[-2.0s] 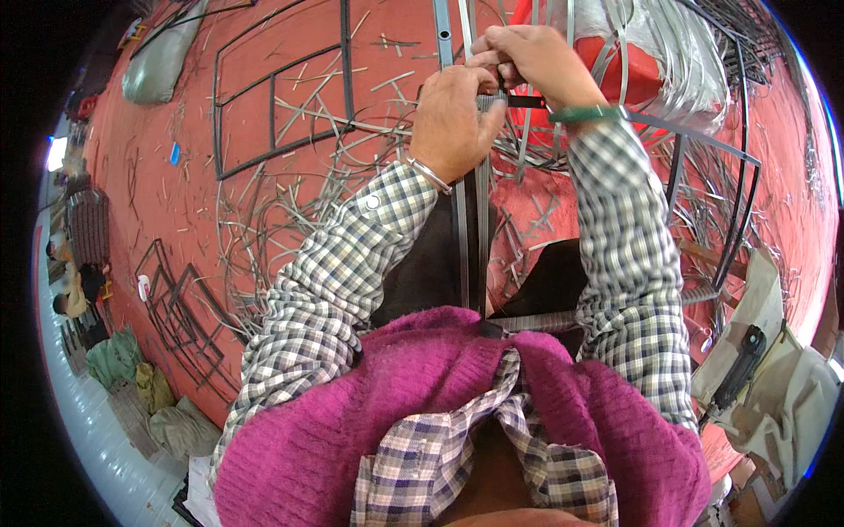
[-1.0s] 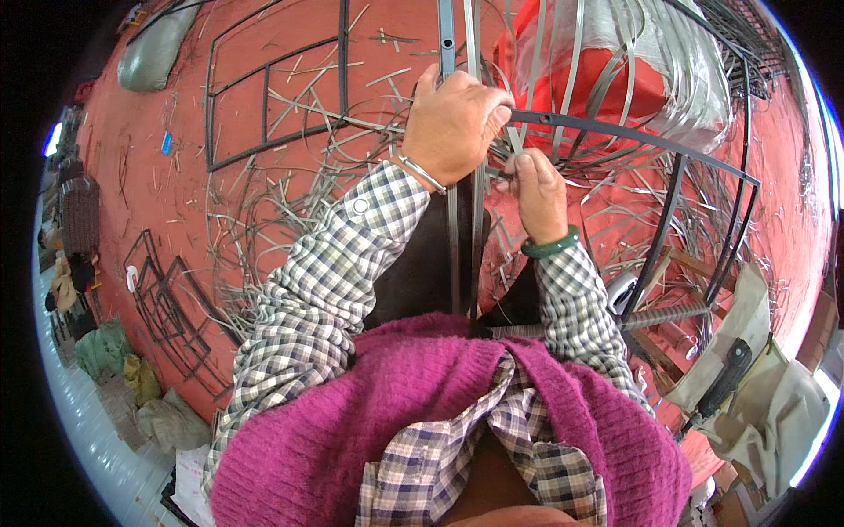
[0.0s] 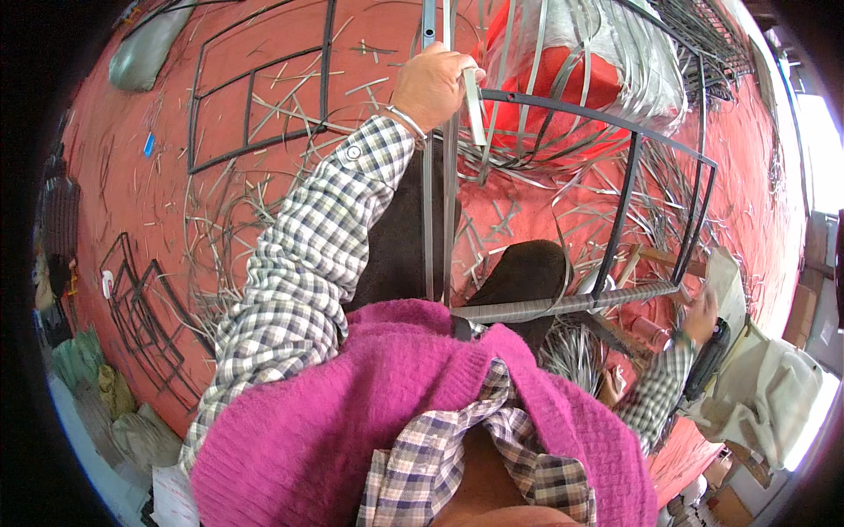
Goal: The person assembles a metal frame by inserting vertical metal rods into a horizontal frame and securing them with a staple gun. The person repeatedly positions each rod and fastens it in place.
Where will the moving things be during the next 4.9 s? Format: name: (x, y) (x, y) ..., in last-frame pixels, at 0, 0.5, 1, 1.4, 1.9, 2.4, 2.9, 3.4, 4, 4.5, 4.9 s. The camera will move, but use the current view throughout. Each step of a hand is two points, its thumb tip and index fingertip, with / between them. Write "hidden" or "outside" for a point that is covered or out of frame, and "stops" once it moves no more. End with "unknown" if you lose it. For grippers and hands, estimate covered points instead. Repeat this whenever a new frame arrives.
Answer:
black metal frame with gray strips: (574, 109) (570, 102) (575, 108) (690, 154) (688, 153) (690, 158) (592, 125) (580, 125) (595, 148) (611, 194) (574, 192)
black staple gun: (709, 358) (711, 343) (713, 329) (563, 154) (553, 138) (563, 154) (691, 265) (705, 348) (762, 446) stops
gray plastic rattan strip: (472, 103) (497, 258) (488, 222) (425, 103) (446, 95) (458, 111) (505, 120) (593, 513) stops
left hand: (482, 75)/(476, 74) (477, 75)/(469, 73) (483, 77)/(474, 77) (484, 77)/(476, 80) (493, 83)/(479, 84) (497, 89)/(486, 90) (504, 99)/(483, 92) (500, 109)/(446, 114) (654, 155)/(605, 73) unknown
right hand: (700, 292)/(705, 287) (695, 364)/(713, 359) (718, 337)/(709, 336) (569, 194)/(569, 192) (562, 177)/(562, 191) (553, 189)/(554, 191) (679, 292)/(675, 265) (693, 361)/(713, 359) (645, 184)/(654, 162) (647, 228)/(648, 203) unknown

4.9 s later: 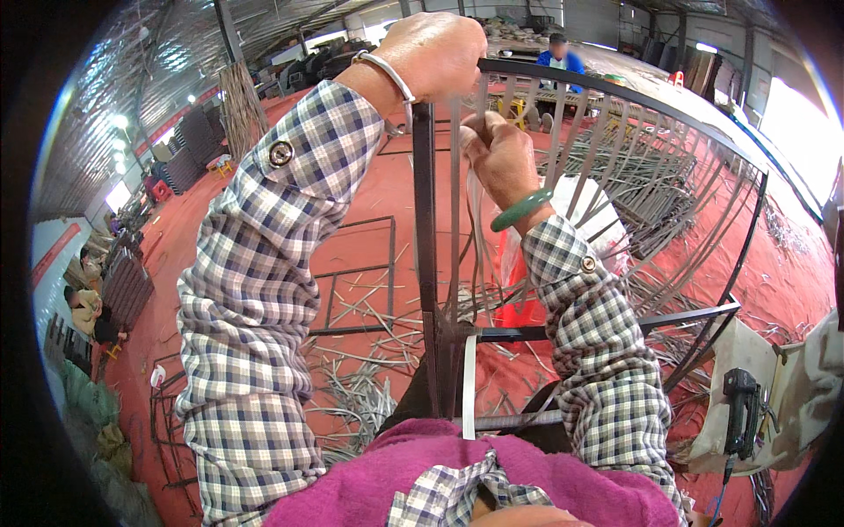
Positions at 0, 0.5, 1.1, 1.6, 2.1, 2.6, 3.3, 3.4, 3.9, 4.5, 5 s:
black metal frame with gray strips: (534, 333) (548, 335) (570, 341) (578, 327) (584, 326) (579, 347) (608, 261) (608, 261) (608, 261) (636, 359) (576, 249)
gray plastic rattan strip: (477, 145) (468, 168) (498, 53) (756, 307) (463, 199) (508, 100) (531, 405) (535, 413) (515, 393) (509, 409) (512, 379)
left hand: (461, 68)/(462, 63) (456, 76)/(450, 73) (483, 71)/(476, 39) (456, 89)/(449, 68) (455, 84)/(445, 67) (449, 102)/(440, 89) (518, 393)/(524, 393) (520, 397)/(520, 392) (507, 381)/(508, 380) (492, 441)/(496, 409) (501, 445)/(516, 431)
right hand: (460, 132)/(469, 122) (480, 143)/(481, 127) (485, 23)/(484, 28) unknown

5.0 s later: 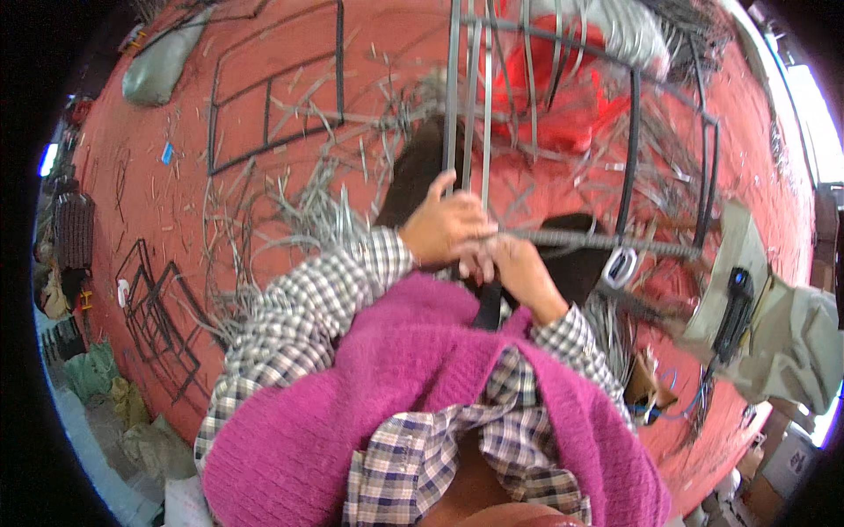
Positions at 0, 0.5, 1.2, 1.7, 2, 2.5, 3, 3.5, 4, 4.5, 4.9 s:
black metal frame with gray strips: (580, 47) (581, 51) (582, 62) (577, 67) (577, 63) (590, 67) (626, 76) (588, 70) (618, 77) (586, 74) (605, 77)
gray plastic rattan strip: (487, 171) (516, 120) (526, 48) (528, 36) (497, 69) (509, 50) (506, 51) (523, 62) (518, 50) (512, 59) (500, 53)
left hand: (476, 244)/(493, 229) (496, 64)/(498, 63) (499, 39)/(486, 38) (483, 42)/(474, 44) (514, 11)/outside (503, 41)/(490, 45) (506, 50)/(503, 43) (508, 48)/(503, 47) (515, 55)/(511, 48) (509, 36)/(509, 38) (507, 59)/(508, 40)
right hand: (493, 246)/(484, 255) (506, 236)/(512, 243) (502, 252)/(504, 253) (487, 55)/(477, 45) (496, 66)/(494, 79) (529, 27)/(517, 53) (523, 12)/(520, 7) (534, 62)/(526, 77) (527, 20)/(527, 20) (514, 77)/(506, 88) (509, 38)/(510, 54)

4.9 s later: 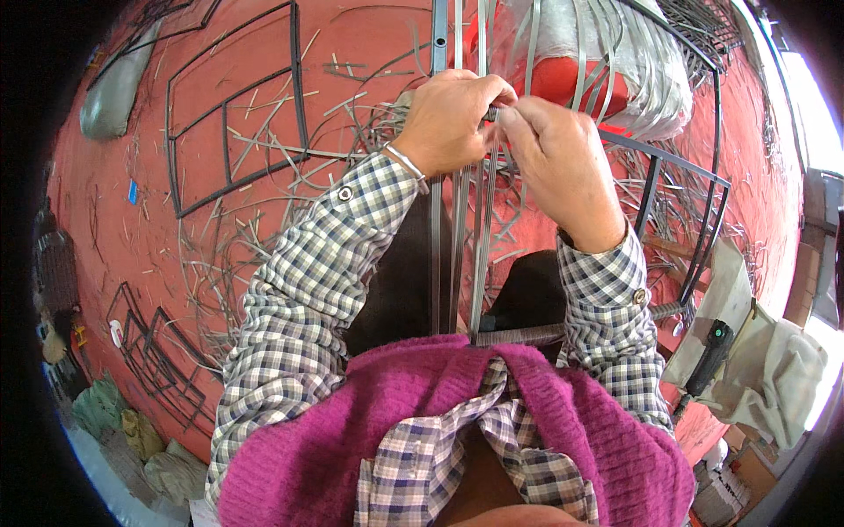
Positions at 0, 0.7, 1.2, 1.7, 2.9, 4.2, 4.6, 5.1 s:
black metal frame with gray strips: (615, 138) (596, 129) (586, 125) (587, 130) (704, 179) (556, 117) (551, 122) (577, 147)
black staple gun: (709, 357) (717, 344) (713, 342) (713, 339) (599, 191) (696, 339) (695, 363) (695, 363)
gray plastic rattan strip: (496, 125) (483, 151) (472, 147) (485, 153) (505, 158) (434, 66) (420, 41) (437, 47)
left hand: (502, 123)/(506, 98) (505, 97)/(487, 97) (490, 90)/(473, 86) (495, 96)/(481, 93) (513, 105)/(500, 102) (390, 29)/(404, 31) (308, 21)/(332, 12) unknown
right hand: (511, 119)/(509, 135) (707, 355)/(722, 358) (701, 363)/(718, 357) (712, 351)/(705, 356) (582, 224)/(576, 212) (698, 342)/(715, 330) (584, 195)/(601, 180) (638, 185)/(619, 187)

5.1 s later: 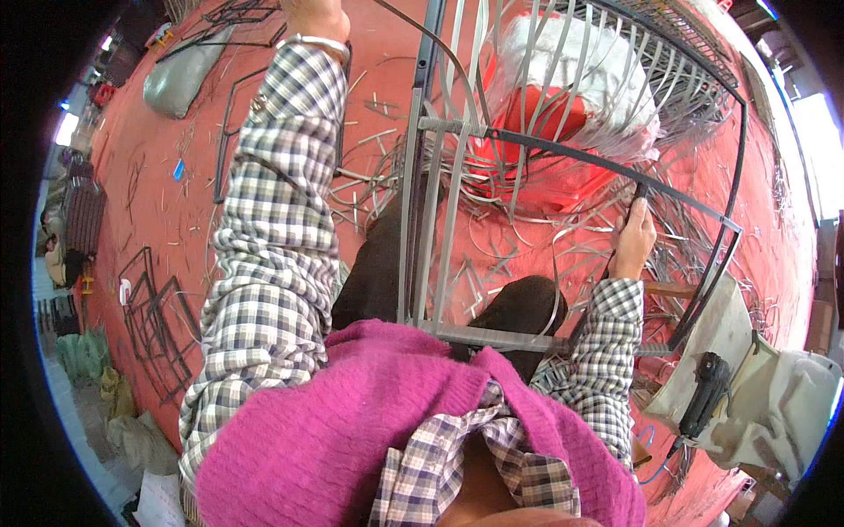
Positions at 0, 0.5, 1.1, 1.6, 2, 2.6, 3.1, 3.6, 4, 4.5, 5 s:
black metal frame with gray strips: (574, 153) (616, 245) (583, 278) (567, 275) (591, 321) (597, 278) (537, 263) (526, 260) (538, 265) (565, 292) (586, 283)
gray plastic rattan strip: (442, 46) (351, 292) stops
gray plastic rattan strip: hidden hidden outside (753, 120) hidden outside outside outside hidden hidden (689, 53)
right hand: (641, 202)/(623, 205) (648, 267)/(628, 263) outside unknown

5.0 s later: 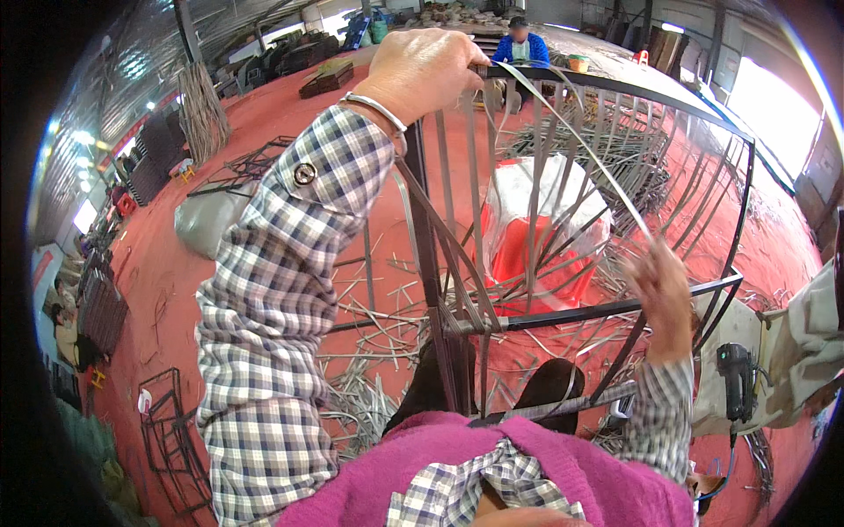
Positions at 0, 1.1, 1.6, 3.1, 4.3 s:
black metal frame with gray strips: (574, 315) (544, 326) (547, 328) (561, 305) (593, 292)
gray plastic rattan strip: (580, 142) (487, 101) (498, 104) (599, 196) (511, 139)
left hand: (481, 79)/(484, 59) (467, 83)/(459, 67) (465, 74)/(462, 62) (446, 100)/(443, 82) (486, 92)/(479, 86)
right hand: (664, 247)/(649, 250) (492, 109)/(490, 127) (512, 98)/(491, 124) (719, 345)/(710, 349) (488, 131)/(482, 126)

